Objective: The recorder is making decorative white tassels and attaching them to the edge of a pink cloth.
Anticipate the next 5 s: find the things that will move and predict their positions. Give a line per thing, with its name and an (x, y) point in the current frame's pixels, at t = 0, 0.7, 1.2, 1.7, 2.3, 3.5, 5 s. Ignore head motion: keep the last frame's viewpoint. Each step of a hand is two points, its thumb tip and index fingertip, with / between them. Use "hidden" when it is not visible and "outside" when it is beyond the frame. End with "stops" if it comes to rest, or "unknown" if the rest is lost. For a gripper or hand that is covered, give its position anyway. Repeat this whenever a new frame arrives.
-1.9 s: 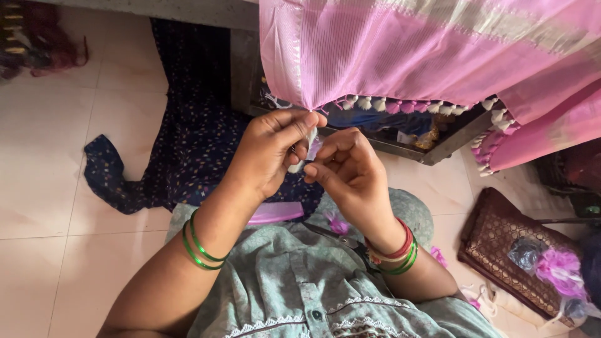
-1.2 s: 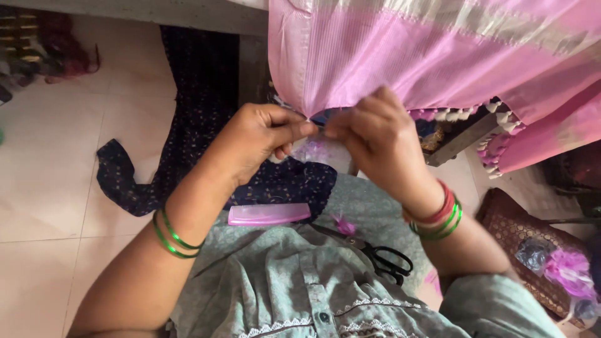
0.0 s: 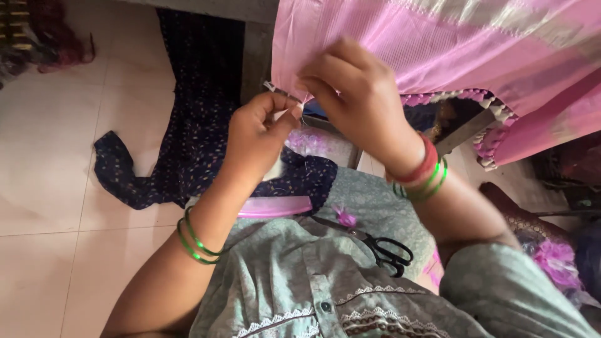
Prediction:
bundle of white tassel threads: (276, 165) (295, 114) (295, 112) (290, 140) (282, 147) (288, 137) (298, 130)
pink cloth with tasseled edge: (441, 49) (427, 47) (469, 35) (450, 41) (443, 37) (438, 35) (439, 40)
thin white tying thread: (303, 107) (312, 119) (310, 114) (307, 109) (307, 118) (305, 107) (303, 115)
left hand: (296, 110)/(295, 108) (297, 113)/(299, 106) (298, 108)/(296, 107) (298, 114)/(298, 113) (299, 116)/(298, 111) (298, 111)/(295, 103) (304, 124)/(297, 119)
right hand: (302, 83)/(303, 72) (333, 135)/(326, 127) (294, 89)/(294, 81) (305, 119)/(307, 100) (328, 134)/(312, 127) (310, 107)/(310, 106) (313, 110)/(306, 112)

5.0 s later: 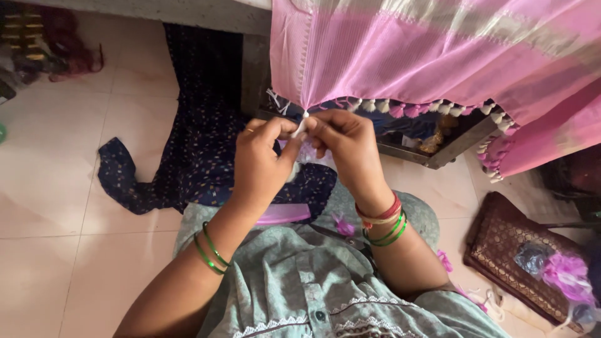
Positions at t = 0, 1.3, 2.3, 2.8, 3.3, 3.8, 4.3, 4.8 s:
bundle of white tassel threads: (298, 141) (293, 144) (298, 131) (289, 154) (297, 155) (305, 157) (302, 133) (292, 149)
left hand: (303, 134)/(297, 130) (297, 120)/(298, 117) (309, 133)/(304, 128) (302, 130)/(299, 125) (292, 126)/(289, 123) (299, 143)/(301, 132) (310, 147)/(307, 137) (284, 125)/(289, 117)
right hand: (312, 121)/(306, 123) (308, 121)/(307, 122) (314, 121)/(320, 122) (321, 127)/(307, 114) (309, 128)/(299, 113) (325, 109)/(320, 107) (313, 131)/(314, 130) (318, 129)/(323, 125)

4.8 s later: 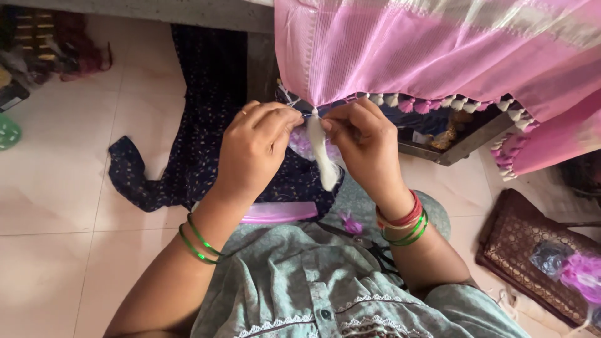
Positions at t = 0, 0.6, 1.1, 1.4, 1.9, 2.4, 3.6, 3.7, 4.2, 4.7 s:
black-handled scissors: (371, 247) (371, 247) (371, 247) (371, 247) (371, 247) (371, 247) (371, 247) (371, 247) (371, 247) (359, 242)
bundle of white tassel threads: (321, 150) (321, 150) (321, 150) (308, 122) (299, 148) hidden (314, 139) stops
thin white tying thread: (314, 116) (313, 116) (314, 117) (321, 131) hidden hidden (336, 115) (336, 115) (309, 135) (305, 124)
left hand: (291, 120)/(295, 111) (297, 113)/(289, 114) (297, 112)/(290, 116) (317, 125)/(314, 122) (309, 120)/(307, 119) (307, 118)/(299, 116) (312, 110)/(305, 111) (313, 107)/(306, 110) (303, 135)/(300, 134) (298, 131)/(297, 131)
right hand: (325, 124)/(330, 120) (334, 123)/(324, 120) (345, 124)/(331, 113) (328, 136)/(327, 130) (321, 116)/(320, 100) (322, 118)/(314, 106) (358, 117)/(364, 114) (355, 113)/(364, 112) (322, 144)/(321, 141) (365, 243)/(362, 235)

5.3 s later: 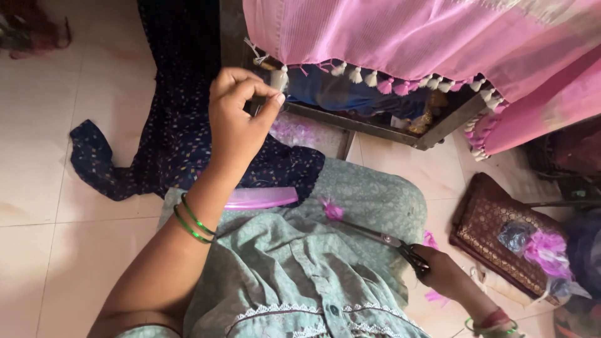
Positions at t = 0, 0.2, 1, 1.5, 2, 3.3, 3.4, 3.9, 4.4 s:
black-handled scissors: (396, 244) (385, 213) (331, 157) (341, 161) (362, 159) (351, 119) (345, 114) (336, 116) (374, 214)
bundle of white tassel threads: (280, 84) (271, 113) (268, 98) (271, 99) (271, 104) (279, 101) (279, 100) (278, 112) (281, 109)
thin white tying thread: (284, 88) (279, 90) (262, 95) (262, 113) hidden hidden hidden hidden hidden
left hand: (280, 96)/(271, 95) (274, 86)/(266, 88) (254, 103)/(249, 105) (254, 93)/(256, 96) (276, 82)/(275, 77) (279, 100)/(287, 102) (280, 101)/(287, 102) (281, 103)/(287, 104) (282, 107)/(288, 112)
right hand: (420, 271)/(408, 249) (388, 250)/(393, 238) (357, 197)/(356, 193) (353, 206)/(359, 196) (369, 205)/(379, 197) (370, 166)/(391, 140) (363, 162)/(386, 133) (355, 157)/(378, 136) (388, 244)/(388, 227)

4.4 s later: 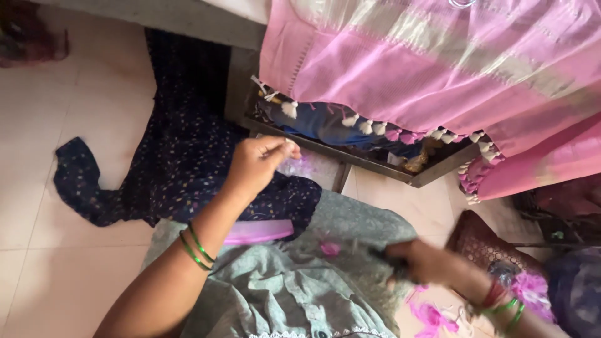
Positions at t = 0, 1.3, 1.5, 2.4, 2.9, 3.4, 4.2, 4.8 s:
black-handled scissors: (374, 253) (344, 291) stops
bundle of white tassel threads: (289, 146) hidden hidden (343, 206) hidden hidden hidden hidden
pink cloth with tasseled edge: (427, 64) (427, 64) (427, 64) (427, 64) (427, 64) (402, 79) (402, 83) (403, 85)
left hand: (291, 146)/(296, 149) (309, 178)/(298, 176) (349, 199)/(347, 161) (368, 220)/(364, 194) (291, 195)/(280, 192) (273, 124)/(275, 116) (288, 157)/(288, 151) (289, 162)/(289, 156)
right hand: (387, 284)/(386, 266) (373, 176)/(374, 172) (348, 182)/(350, 177) (363, 192)/(367, 188) (520, 169)/(511, 170) (369, 167)/(368, 156) (320, 152)/(304, 142) (321, 151)/(304, 145)

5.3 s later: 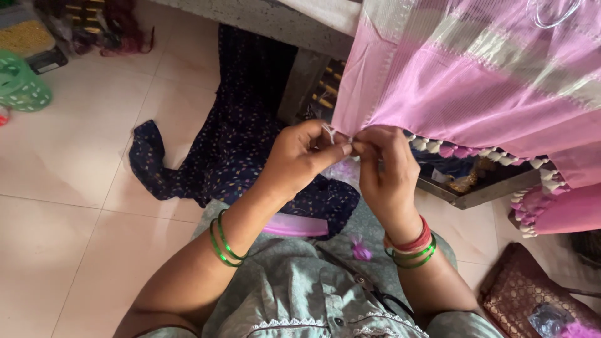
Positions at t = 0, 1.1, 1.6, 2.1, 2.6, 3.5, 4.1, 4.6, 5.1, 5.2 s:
bundle of white tassel threads: hidden (333, 174) (346, 185) (359, 158) (361, 153) (338, 187) (405, 175) (427, 197) (415, 174) (405, 167)
pink cloth with tasseled edge: (474, 83) (479, 81) (508, 83) (501, 93) (488, 93) (487, 97) (480, 95) (487, 88) (497, 83) (496, 74)
thin metal hook needle: hidden (400, 128) (408, 133) hidden hidden (415, 135) (483, 222) (530, 252) (521, 220) (522, 210)
left hand: (346, 149)/(345, 143) (365, 136)/(377, 138) (369, 136)/(377, 139) (371, 125)/(379, 136) (374, 121)/(384, 131) (369, 151)/(381, 144) (355, 157)/(361, 152) (361, 137)/(354, 103) (338, 141)/(342, 141) (331, 139)/(336, 141)
right hand: (368, 143)/(364, 136) (393, 129)/(398, 125) (398, 126)/(411, 130) (409, 124)/(421, 125) (411, 134)/(411, 139) (416, 128)/(426, 128) (492, 252)/(521, 244) (557, 265)/(554, 257) (540, 223)/(555, 220) (529, 207)/(536, 206)

